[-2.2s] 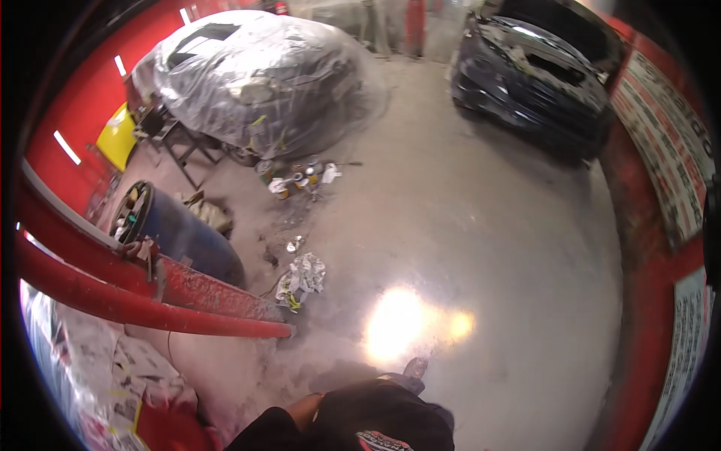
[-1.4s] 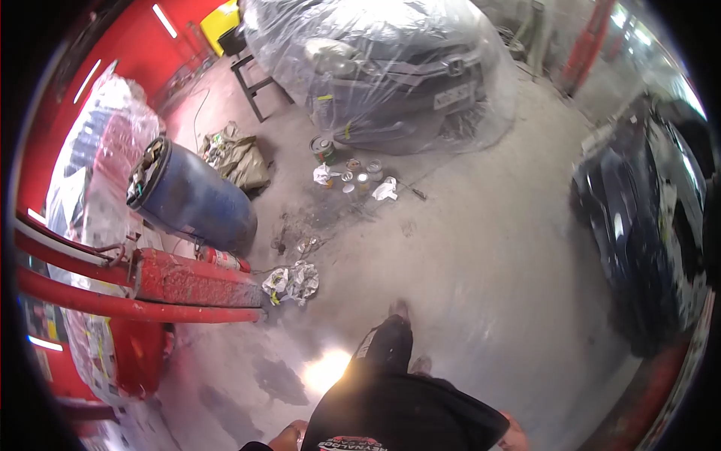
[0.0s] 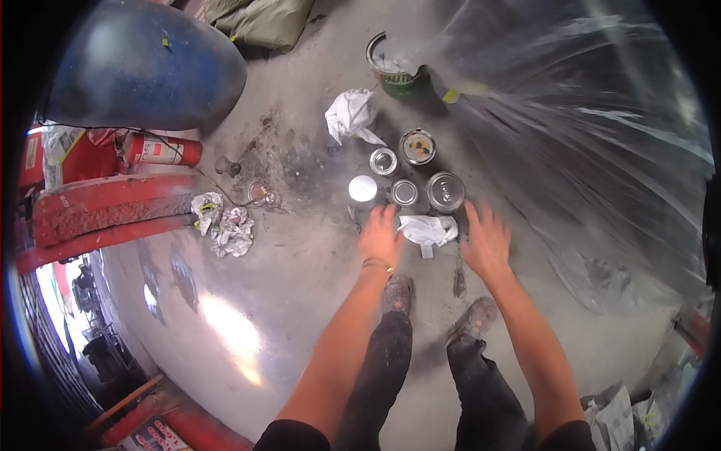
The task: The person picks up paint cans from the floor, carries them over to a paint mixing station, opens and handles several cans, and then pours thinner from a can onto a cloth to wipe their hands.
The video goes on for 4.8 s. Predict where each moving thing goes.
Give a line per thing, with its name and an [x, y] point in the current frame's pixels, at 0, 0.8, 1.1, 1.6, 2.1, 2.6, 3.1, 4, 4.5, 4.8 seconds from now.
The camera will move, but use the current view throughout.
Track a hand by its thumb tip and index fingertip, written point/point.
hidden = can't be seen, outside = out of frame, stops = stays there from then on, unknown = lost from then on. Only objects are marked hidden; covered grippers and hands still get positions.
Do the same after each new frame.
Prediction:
small blue and yellow paint can: [404, 193] [319, 392] outside outside [210, 408] [216, 261] [224, 239] [232, 232] [240, 229] [239, 228]
large silver paint can with label: [445, 192] [542, 313] outside outside [249, 335] [297, 187] [303, 186] stops
crumpled white rag: [351, 116] [351, 116] [351, 116] [351, 116] [351, 116] [351, 116] [344, 112] [385, 108] [406, 110] [406, 116]
small round metal can lid: [404, 192] hidden hidden hidden [190, 423] [190, 266] [201, 238] [213, 230] [221, 227] [220, 225]
left hand: [397, 233]/[391, 209] [328, 416]/[298, 399] outside outside [214, 425]/[189, 404] [213, 277]/[196, 251] [220, 252]/[206, 224] [229, 246]/[216, 215] [236, 243]/[223, 211] [235, 243]/[222, 210]
right hand: [470, 244]/[470, 208] [535, 374]/[577, 319] outside outside [233, 384]/[211, 332] [291, 207]/[281, 172] [326, 118]/[333, 101] [389, 104]/[387, 98] [416, 101]/[405, 96] [415, 104]/[401, 100]

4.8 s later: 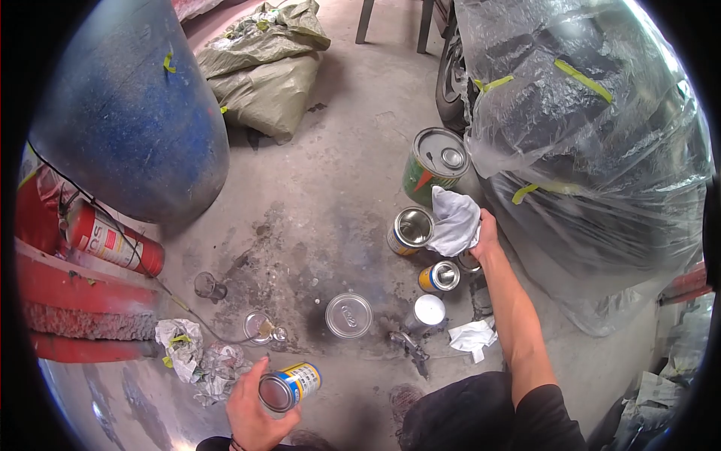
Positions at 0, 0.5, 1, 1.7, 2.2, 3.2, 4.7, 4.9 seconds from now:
small blue and yellow paint can: [288, 386] [279, 390] [275, 392] [281, 380] [261, 361] [272, 378] hidden hidden
large silver paint can with label: [348, 315] [348, 315] [348, 315] [348, 315] [348, 315] [348, 315] [343, 436] hidden
crumpled white rag: [454, 221] [440, 232] hidden hidden [429, 239] [429, 239] hidden hidden
open empty can with yellow label: [411, 230] [411, 230] [411, 230] [394, 221] [306, 265] [260, 329] outside hidden
small round metal can lid: [275, 391] [265, 396] [262, 398] [274, 385] [262, 362] [262, 386] hidden hidden
left hand: [294, 410]/[262, 362] [285, 413]/[252, 367] [281, 414]/[247, 368] [288, 398]/[258, 353] [277, 374]/[254, 325] [274, 396]/[254, 364] unknown
right hand: [471, 207]/[456, 203] [459, 211]/[454, 204] [439, 246]/[435, 228] [392, 250]/[378, 201] [293, 309]/[225, 275] [443, 294]/[432, 265] outside/[297, 422] unknown

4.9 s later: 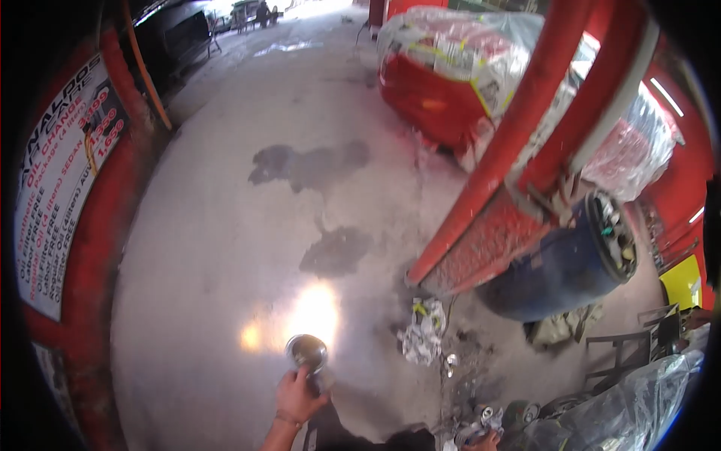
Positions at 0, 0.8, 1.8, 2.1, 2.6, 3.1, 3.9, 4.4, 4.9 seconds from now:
small blue and yellow paint can: [315, 383] [230, 210] [466, 94] [534, 109] [596, 142] [630, 171] [652, 188] [660, 194] [662, 196]
large silver paint can with label: [472, 435] [397, 296] [490, 157] [539, 161] [592, 187] [628, 212] [654, 234] [664, 234] [674, 226]
open empty can with yellow label: [306, 353] [215, 187] [473, 95] [538, 111] [599, 145] [629, 170] [651, 185] [659, 191] [661, 195]
small round metal can lid: hidden hidden [463, 91] [532, 106] hidden hidden hidden hidden hidden
left hand: [326, 396]/[309, 369] [233, 214]/[220, 203] [461, 95]/[470, 91] [530, 108]/[537, 106] [594, 141]/[598, 141] [631, 172]/[631, 168] [652, 188]/[652, 184] [660, 194]/[660, 191] [661, 196]/[662, 194]
right hand: [468, 444]/[494, 429] [383, 300]/[415, 286] [485, 147]/[507, 156] [537, 151]/[554, 164] [592, 176]/[603, 190] [630, 216]/[635, 230] [654, 228]/[658, 236] [665, 230]/[668, 236] [674, 223]/[678, 226]

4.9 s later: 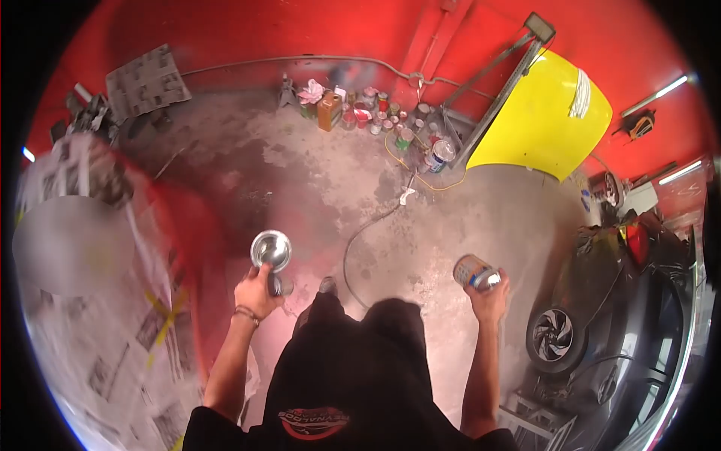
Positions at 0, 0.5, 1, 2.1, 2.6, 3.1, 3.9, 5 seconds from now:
small blue and yellow paint can: [279, 285] [341, 140] [352, 130] [355, 137] [355, 140] [358, 143] [359, 145] hidden
large silver paint can with label: [472, 272] [401, 144] [377, 138] stops
open empty can with yellow label: [270, 250] [344, 130] [358, 126] stops
small yellow and blue tin: [487, 280] hidden hidden hidden [395, 163] [395, 176] [392, 165] [396, 163]
left hand: [280, 299]/[270, 267] [342, 148]/[343, 131] [350, 135]/[355, 126] [353, 143]/[361, 127] [354, 145]/[358, 134] [357, 149]/[360, 139] [356, 149]/[362, 139] [370, 148]/[368, 148]
right hand: [469, 288]/[503, 269] [406, 149]/[411, 127] [382, 142]/[376, 128] [380, 140]/[379, 126] [393, 139]/[390, 139] [393, 157]/[397, 155] [388, 150]/[385, 142] [347, 120]/[345, 118]

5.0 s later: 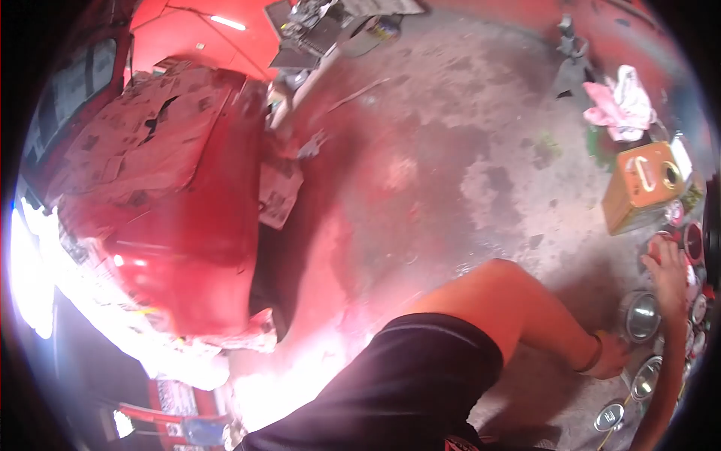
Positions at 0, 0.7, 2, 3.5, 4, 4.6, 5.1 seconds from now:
red-stained mixing stick: hidden hidden [627, 376] [599, 418] [598, 410] [587, 421] [587, 427]
left hand: [612, 375]/[615, 364] [618, 368]/[617, 363] [590, 362]/[622, 348] [593, 350]/[616, 355] [592, 353]/[617, 360] [589, 359]/[617, 358] [588, 359]/[614, 362]
right hand: [652, 266]/[653, 253] [650, 274]/[650, 270] [623, 376]/[626, 370] [608, 371]/[609, 379] [608, 373]/[603, 378] [602, 376]/[604, 378] [600, 374]/[600, 375]

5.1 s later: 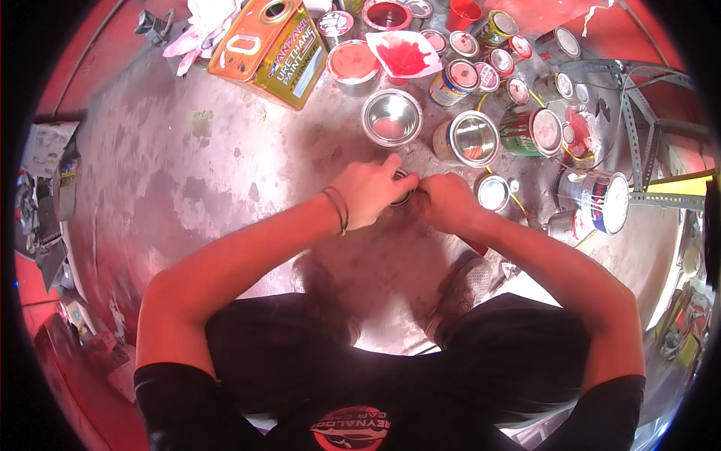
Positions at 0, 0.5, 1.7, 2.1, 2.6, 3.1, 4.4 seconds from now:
red-stained mixing stick: [469, 240] hidden [467, 240] [451, 247] [461, 237] [471, 225] [450, 76]
small round metal can lid: [399, 187] [397, 185] [397, 189] [399, 191] [402, 193] [372, 180] [400, 188]
left hand: [385, 209]/[411, 180] [389, 209]/[404, 174] [376, 195]/[405, 175] [382, 195]/[405, 179] [389, 209]/[404, 179] [385, 201]/[376, 162] [401, 214]/[405, 165]
right hand: [415, 200]/[419, 199] [414, 197]/[420, 201] [411, 197]/[422, 198] [402, 210]/[408, 215] [411, 207]/[415, 210] [468, 177]/[461, 176] [478, 53]/[474, 55]

